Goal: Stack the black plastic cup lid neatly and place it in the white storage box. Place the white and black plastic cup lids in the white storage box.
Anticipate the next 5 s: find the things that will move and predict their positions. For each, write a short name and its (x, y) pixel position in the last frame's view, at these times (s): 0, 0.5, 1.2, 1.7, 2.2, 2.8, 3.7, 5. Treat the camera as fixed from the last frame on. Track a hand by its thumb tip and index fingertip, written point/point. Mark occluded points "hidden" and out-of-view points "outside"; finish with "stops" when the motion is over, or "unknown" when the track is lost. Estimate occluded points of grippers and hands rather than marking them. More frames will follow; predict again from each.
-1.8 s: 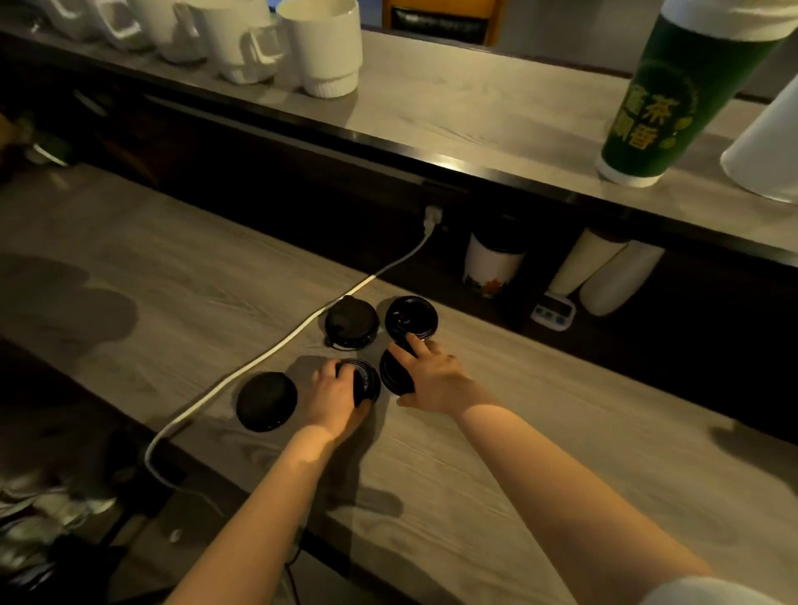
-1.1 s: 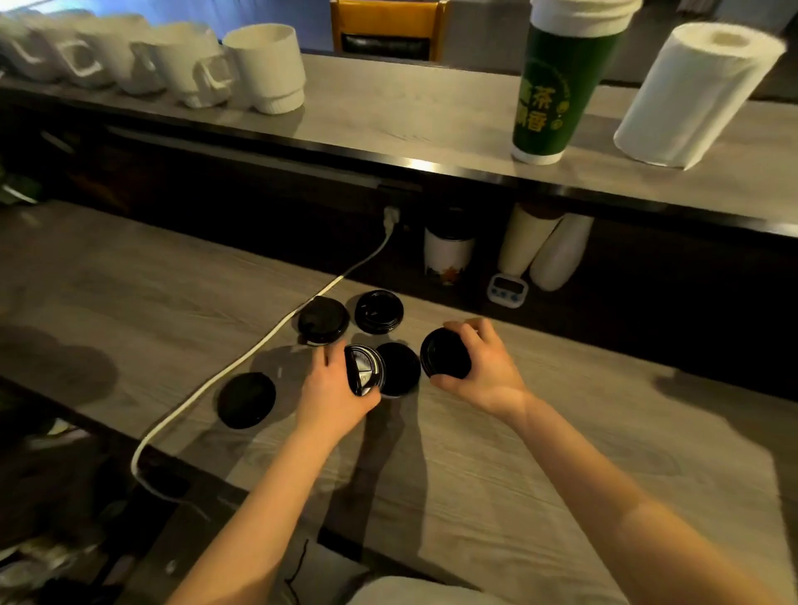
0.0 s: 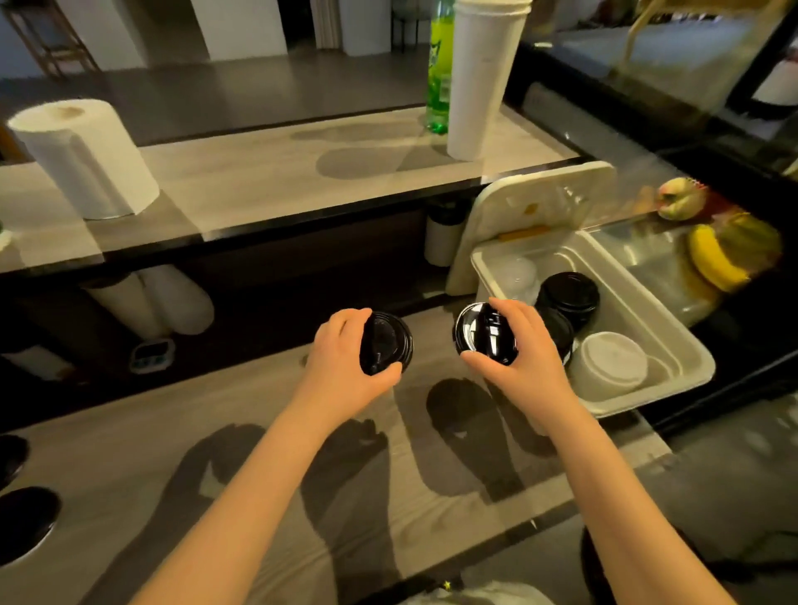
black plastic cup lid: (382, 344) (509, 303) (505, 281) (522, 275) (561, 291) (585, 276) (577, 290) (566, 295)
black plastic cup lid: (485, 334) (583, 292) (570, 291) (573, 288) hidden hidden hidden hidden
left hand: (401, 360)/(371, 302) (529, 319)/(505, 271) (523, 297)/(500, 246) (538, 291)/(508, 237) (565, 309)/(552, 229) (570, 280)/(558, 233) (532, 290)/(522, 268) (138, 458)/(126, 429)
right hand: (462, 352)/(486, 298) (574, 301)/(597, 265) (550, 298)/(564, 276) (570, 289)/(574, 266) (577, 318)/(566, 265) (586, 299)/(583, 261) (571, 294)/(579, 280) (205, 436)/(212, 393)

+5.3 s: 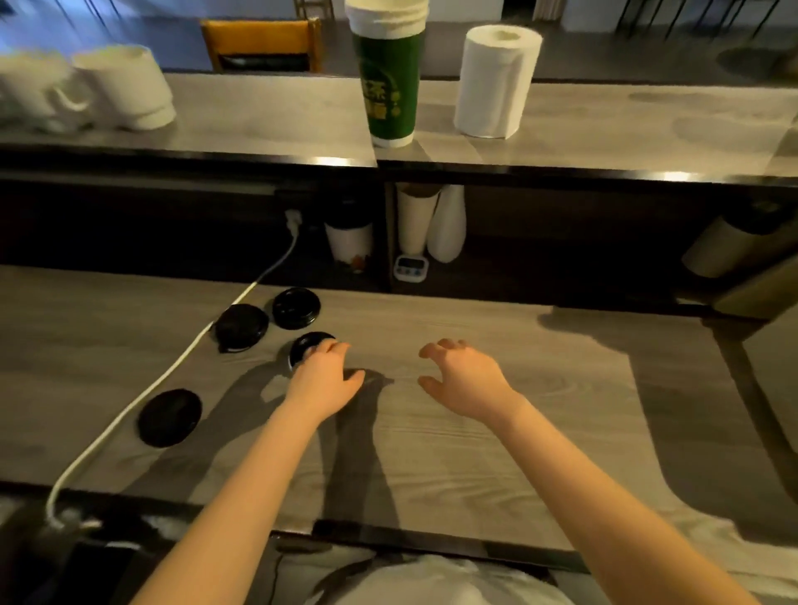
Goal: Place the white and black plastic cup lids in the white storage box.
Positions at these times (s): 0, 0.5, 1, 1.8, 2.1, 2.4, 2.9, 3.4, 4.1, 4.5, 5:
black plastic cup lid: (311, 351) (320, 354) (372, 341) (393, 338) (393, 343) (407, 352) (516, 350) (772, 336) outside outside outside
white plastic cup lid: hidden hidden (303, 352) (318, 357) (319, 357) (329, 354) (430, 323) (672, 310) outside outside outside
left hand: (361, 367)/(345, 338) (330, 377)/(299, 326) (378, 368)/(353, 303) (327, 364)/(302, 342) (328, 360)/(308, 343) (330, 349)/(314, 336) (430, 320)/(415, 299) (646, 304)/(637, 279) outside outside outside
right hand: (418, 375)/(419, 345) (383, 367)/(387, 347) (368, 331)/(371, 315) (395, 329)/(403, 315) (396, 334)/(403, 319) (411, 342)/(423, 332) (531, 337)/(539, 325) outside outside outside outside

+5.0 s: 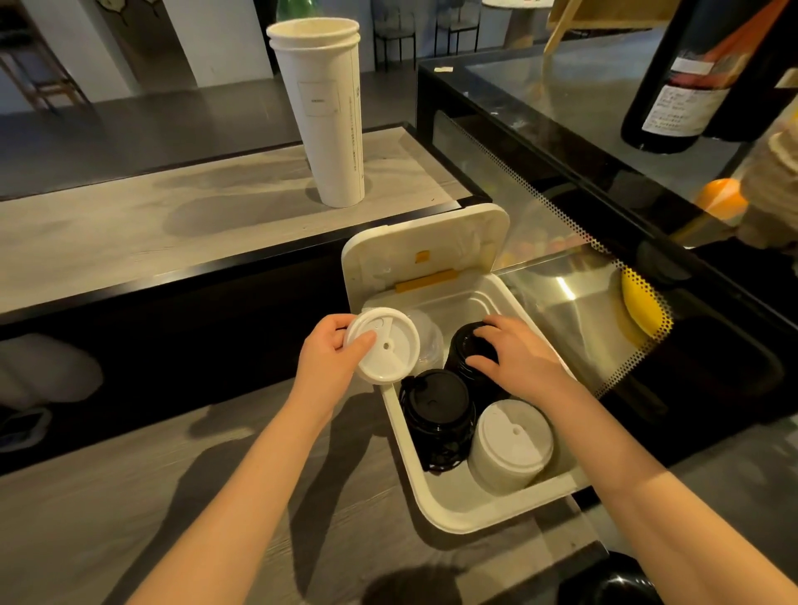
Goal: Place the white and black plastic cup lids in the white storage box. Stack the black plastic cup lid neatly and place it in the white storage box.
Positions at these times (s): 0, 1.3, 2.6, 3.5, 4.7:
white plastic cup lid: (383, 346) (522, 412) (513, 432) stops
left hand: (374, 330)/(367, 319) (455, 420)/(450, 396) (432, 401)/(425, 368) outside outside
right hand: (467, 353)/(474, 321) (519, 451)/(507, 379) (471, 413)/(475, 366) outside outside

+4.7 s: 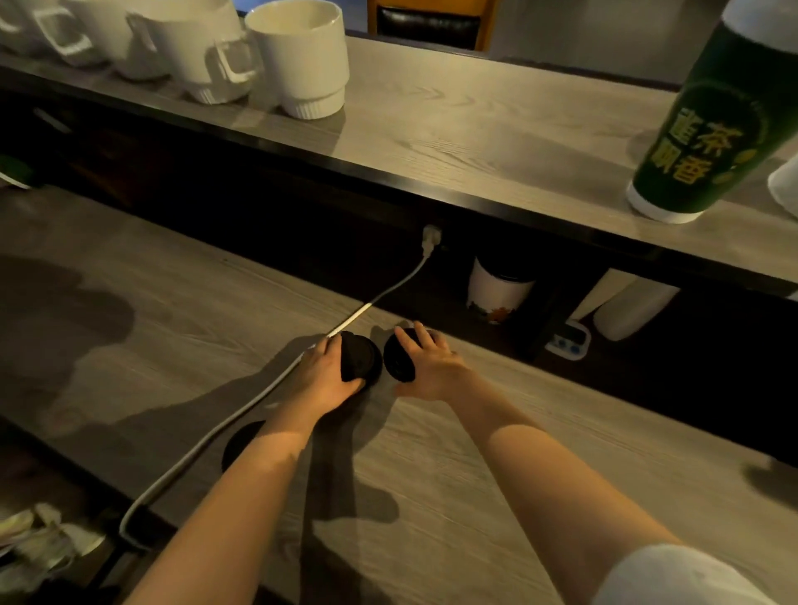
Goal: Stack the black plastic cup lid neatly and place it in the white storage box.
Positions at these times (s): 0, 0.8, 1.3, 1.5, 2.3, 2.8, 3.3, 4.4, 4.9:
black cup lid with stopper: (355, 359) (361, 398) (404, 468) (436, 489) outside hidden hidden hidden hidden
black plastic cup lid: (408, 355) (454, 401) (482, 464) (539, 486) outside hidden outside outside outside
left hand: (362, 378)/(336, 331) (379, 410)/(331, 359) (391, 436)/(383, 413) (413, 446)/(405, 420) outside outside outside outside outside
right hand: (393, 388)/(397, 325) (429, 427)/(447, 358) (453, 493)/(468, 400) (496, 511)/(531, 413) outside outside outside outside outside

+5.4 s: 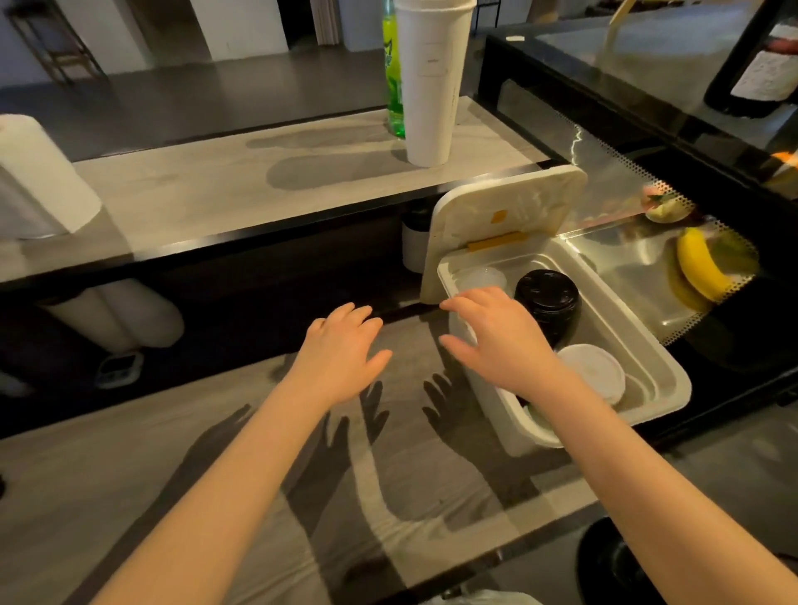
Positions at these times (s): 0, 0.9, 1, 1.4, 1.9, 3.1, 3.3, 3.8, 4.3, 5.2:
black cup lid with stopper: outside outside outside outside outside outside outside (157, 382) (395, 319) (480, 308)
black plastic cup lid: outside outside outside outside outside outside (12, 475) (256, 377) (516, 315) (555, 293)
left hand: (393, 345)/(383, 310) outside outside outside outside outside outside (144, 371)/(144, 336) (390, 304)/(383, 275) (476, 286)/(468, 271)
right hand: (438, 331)/(438, 296) (5, 546)/(18, 504) outside outside outside outside outside/(6, 434) (252, 375)/(250, 332) (510, 309)/(529, 276) (556, 277)/(557, 257)

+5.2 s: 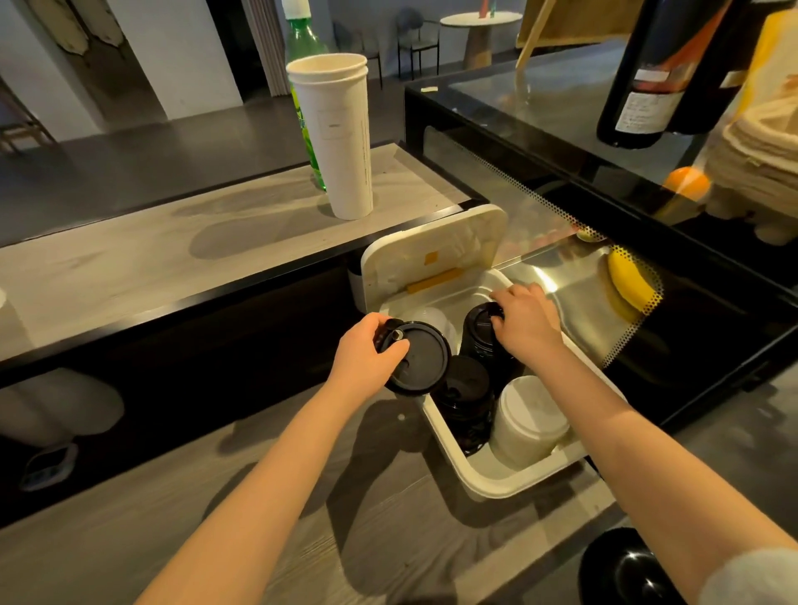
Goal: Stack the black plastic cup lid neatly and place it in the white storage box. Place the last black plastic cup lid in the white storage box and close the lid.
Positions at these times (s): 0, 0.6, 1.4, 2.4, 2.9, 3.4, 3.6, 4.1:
black cup lid with stopper: (414, 357) (464, 374) (453, 381) hidden hidden hidden hidden hidden
black cup lid with stopper: outside outside outside outside outside outside outside (79, 534)
left hand: (406, 336)/(398, 320) (455, 349)/(441, 354) (341, 388)/(329, 362) outside outside outside outside outside
right hand: (492, 310)/(491, 291) (489, 328)/(492, 300) (445, 386)/(438, 365) outside outside outside outside (53, 556)/(66, 499)

